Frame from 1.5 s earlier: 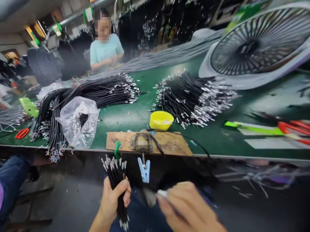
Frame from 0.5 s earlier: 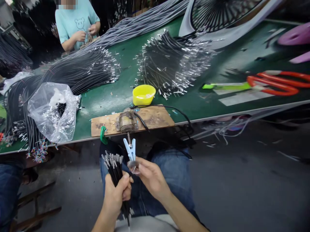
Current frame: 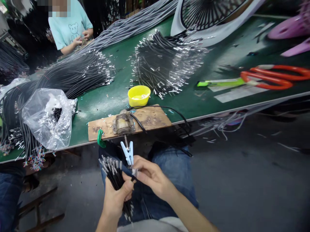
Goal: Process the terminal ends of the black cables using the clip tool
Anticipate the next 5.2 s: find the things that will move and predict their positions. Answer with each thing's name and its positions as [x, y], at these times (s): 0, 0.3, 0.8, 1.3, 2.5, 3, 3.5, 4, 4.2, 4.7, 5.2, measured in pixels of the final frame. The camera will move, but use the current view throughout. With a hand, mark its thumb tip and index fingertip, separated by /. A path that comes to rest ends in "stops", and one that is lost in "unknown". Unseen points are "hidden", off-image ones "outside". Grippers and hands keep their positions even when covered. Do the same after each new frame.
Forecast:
bundle of black cables: [119, 184] [117, 183] [113, 176] [114, 183] [119, 183] [115, 181] [111, 176] [111, 182] [110, 183] [118, 186] [118, 186]
small gray metal hand tool: [133, 173] [144, 168] [140, 168] [137, 169] [133, 170] [134, 171] [136, 166] [138, 163] [139, 161] [131, 170] [130, 171]
left hand: [131, 179]/[129, 182] [134, 181]/[130, 183] [130, 171]/[127, 173] [130, 178]/[126, 177] [128, 176]/[131, 186] [130, 177]/[130, 180] [129, 172]/[127, 172] [129, 178]/[128, 179] [125, 177]/[124, 173] [130, 179]/[129, 181] [124, 175]/[126, 185]
right hand: [133, 173]/[134, 180] [134, 159]/[136, 165] [123, 139]/[127, 151] [136, 163]/[141, 175] [131, 170]/[129, 174] [133, 168]/[129, 171] [129, 140]/[120, 148] [138, 146]/[130, 152] [139, 158]/[137, 163] [131, 169]/[128, 177] [131, 169]/[127, 175]

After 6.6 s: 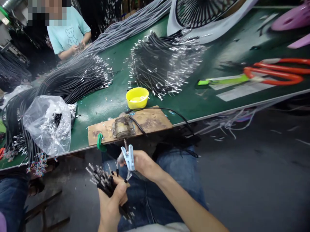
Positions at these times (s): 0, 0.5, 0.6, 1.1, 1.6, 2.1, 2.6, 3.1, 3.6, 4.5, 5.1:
bundle of black cables: [109, 187] [112, 188] [112, 189] [112, 182] [112, 190] [120, 192] [118, 189] [117, 188] [110, 190] [121, 190] [119, 193]
small gray metal hand tool: hidden hidden hidden hidden [143, 167] [131, 178] [131, 175] [136, 180] hidden hidden [134, 178]
left hand: [122, 181]/[125, 186] [125, 184]/[128, 188] [129, 186]/[130, 188] [129, 176]/[130, 178] [128, 183]/[130, 180] [132, 188]/[131, 189] [125, 179]/[129, 190] [131, 184]/[132, 187] [129, 184]/[126, 184] [134, 185]/[135, 189] [128, 184]/[130, 191]
right hand: [135, 161]/[120, 164] [131, 180]/[129, 183] [132, 174]/[128, 176] [131, 145]/[119, 154] [141, 159]/[137, 161] [129, 177]/[128, 184] [131, 175]/[124, 178] [135, 180]/[134, 185] [128, 147]/[125, 157] [129, 178]/[131, 182] [133, 179]/[130, 181]

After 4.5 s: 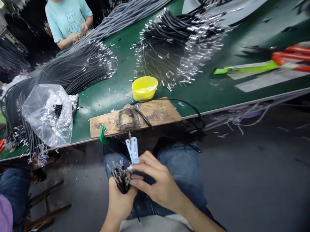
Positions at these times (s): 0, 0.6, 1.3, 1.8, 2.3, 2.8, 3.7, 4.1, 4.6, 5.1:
bundle of black cables: [123, 182] [121, 185] [118, 179] [114, 173] [114, 178] [125, 182] [123, 183] [121, 181] [115, 182] [119, 181]
small gray metal hand tool: hidden [138, 171] hidden hidden [146, 158] [144, 161] [139, 169] [140, 170] [140, 167] [138, 172]
left hand: [136, 178]/[138, 182] [131, 176]/[132, 184] [135, 176]/[133, 176] [134, 168]/[130, 169] [134, 174]/[131, 174] [143, 180]/[143, 180] [134, 177]/[135, 185] [134, 177]/[136, 180] [130, 174]/[132, 177] [132, 175]/[129, 179]
right hand: [133, 170]/[135, 175] [137, 172]/[133, 174] [139, 167]/[134, 168] [132, 137]/[127, 145] [144, 139]/[141, 151] [131, 177]/[131, 179] [137, 167]/[139, 175] [140, 170]/[139, 176] [140, 166]/[141, 174] [137, 169]/[136, 175]

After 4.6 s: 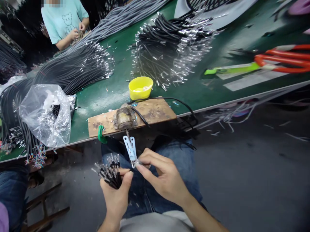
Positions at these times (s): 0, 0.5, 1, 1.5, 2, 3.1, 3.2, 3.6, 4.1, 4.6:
bundle of black cables: [114, 179] [118, 179] [115, 180] [119, 180] [111, 181] [114, 175] [113, 176] [120, 177] stops
small gray metal hand tool: [138, 164] [136, 169] [137, 165] [133, 168] [147, 164] [142, 152] [142, 151] [140, 157] [136, 165] [136, 166]
left hand: [129, 171]/[131, 174] [131, 172]/[127, 176] [131, 172]/[131, 177] [127, 172]/[130, 180] [130, 178]/[128, 178] [130, 171]/[130, 171] [129, 170]/[130, 168] [134, 173]/[133, 176] [130, 172]/[129, 180] [135, 173]/[128, 178]
right hand: [138, 163]/[139, 170] [135, 165]/[134, 172] [138, 165]/[138, 174] [136, 170]/[133, 170] [132, 138]/[132, 149] [142, 138]/[133, 147] [143, 145]/[137, 149] [131, 165]/[131, 172] [136, 166]/[131, 167] [136, 164]/[136, 173]

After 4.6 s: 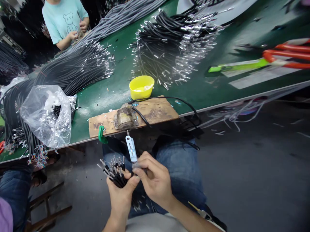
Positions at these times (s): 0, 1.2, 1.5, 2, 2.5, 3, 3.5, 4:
bundle of black cables: [120, 180] [113, 180] [114, 170] [114, 177] [123, 181] [119, 181] [123, 180] [122, 179]
small gray metal hand tool: [136, 167] [148, 163] [146, 161] [144, 157] [134, 166] [136, 164] [133, 165] [137, 166]
left hand: [136, 173]/[129, 179] [130, 174]/[125, 175] [133, 166]/[129, 168] [131, 172]/[131, 167] [136, 175]/[136, 182] [129, 172]/[131, 180] [131, 173]/[135, 181] [133, 172]/[133, 182]
right hand: [136, 165]/[136, 174] [132, 139]/[132, 149] [129, 134]/[128, 148] [144, 146]/[141, 154] [130, 168]/[132, 173] [136, 160]/[135, 171] [134, 163]/[134, 172] [137, 165]/[136, 172]

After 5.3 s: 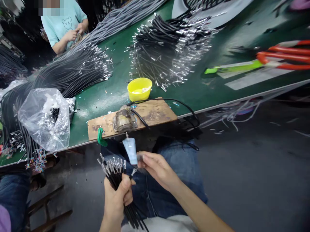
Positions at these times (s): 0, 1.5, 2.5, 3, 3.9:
bundle of black cables: [118, 182] [113, 175] [121, 183] [122, 185] [111, 176]
small gray metal hand tool: [140, 159] hidden [131, 168] [136, 168] [150, 167]
left hand: [127, 176]/[131, 184] [130, 170]/[130, 170] [128, 173]/[130, 182] [132, 176]/[130, 184] [128, 170]/[125, 172]
right hand: [142, 157]/[134, 163] [135, 137]/[124, 149] [134, 167]/[130, 176] [133, 166]/[136, 176] [124, 137]/[129, 151]

